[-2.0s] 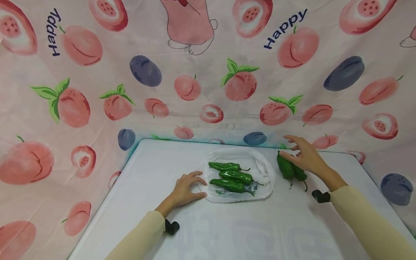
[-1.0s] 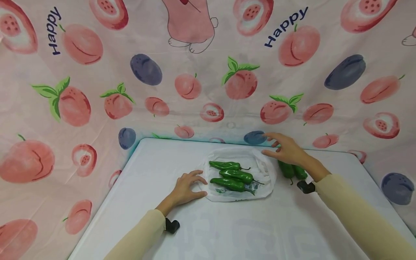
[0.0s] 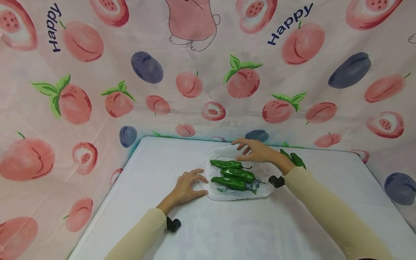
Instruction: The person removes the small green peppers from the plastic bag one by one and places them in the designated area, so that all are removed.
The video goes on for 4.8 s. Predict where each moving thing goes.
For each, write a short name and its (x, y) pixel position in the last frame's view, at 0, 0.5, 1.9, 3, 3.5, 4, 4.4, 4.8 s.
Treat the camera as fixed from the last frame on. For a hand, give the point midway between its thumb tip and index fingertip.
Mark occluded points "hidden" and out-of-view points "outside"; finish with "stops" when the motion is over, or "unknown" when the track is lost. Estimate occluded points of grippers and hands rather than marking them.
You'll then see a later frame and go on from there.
green pepper: (227, 165) (227, 165) (226, 164) (229, 159) (231, 155) (234, 153) (241, 152) (252, 152)
right hand: (235, 152) (226, 158) (225, 163) (228, 159) (230, 153) (233, 152) (241, 150) (251, 150)

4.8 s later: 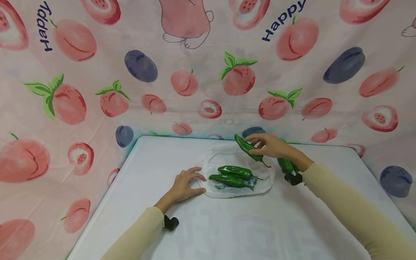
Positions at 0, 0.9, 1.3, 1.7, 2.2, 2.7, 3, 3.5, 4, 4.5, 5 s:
green pepper: (248, 149) (281, 147) (296, 151) (307, 153) (313, 155) (314, 157) (313, 157) (310, 160) stops
right hand: (248, 147) (280, 146) (296, 149) (307, 151) (313, 152) (313, 154) (312, 155) (309, 158) (308, 160) stops

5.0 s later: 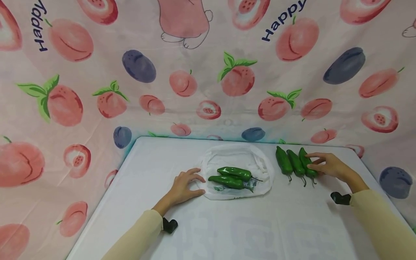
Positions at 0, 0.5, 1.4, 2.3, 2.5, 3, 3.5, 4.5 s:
right hand: (306, 161) (306, 162) (310, 160) (309, 152) (305, 151) (292, 147) (277, 145) (252, 147)

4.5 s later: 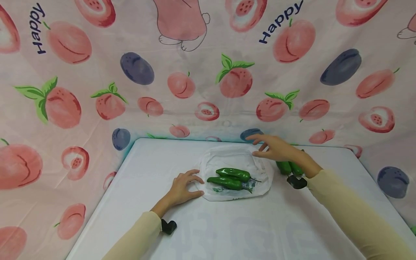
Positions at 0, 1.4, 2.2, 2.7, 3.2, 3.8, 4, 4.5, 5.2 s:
green pepper: (234, 173) (234, 173) (233, 173) (233, 173) (233, 173) (233, 171) (233, 169) (232, 164) (236, 163)
right hand: (250, 148) (232, 167) (232, 172) (232, 173) (233, 173) (232, 171) (232, 169) (231, 163) (235, 161)

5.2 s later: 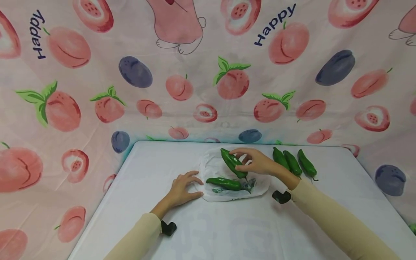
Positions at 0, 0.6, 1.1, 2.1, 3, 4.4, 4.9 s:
green pepper: (234, 163) (245, 167) (261, 175) (288, 193) (288, 198) stops
right hand: (233, 161) (246, 165) (263, 173) (288, 188) (288, 193) stops

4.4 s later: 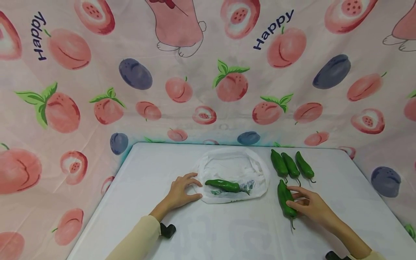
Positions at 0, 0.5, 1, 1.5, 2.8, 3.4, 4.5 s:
right hand: (286, 195) (286, 195) (287, 195) (287, 193) (287, 182) (282, 179) (249, 168)

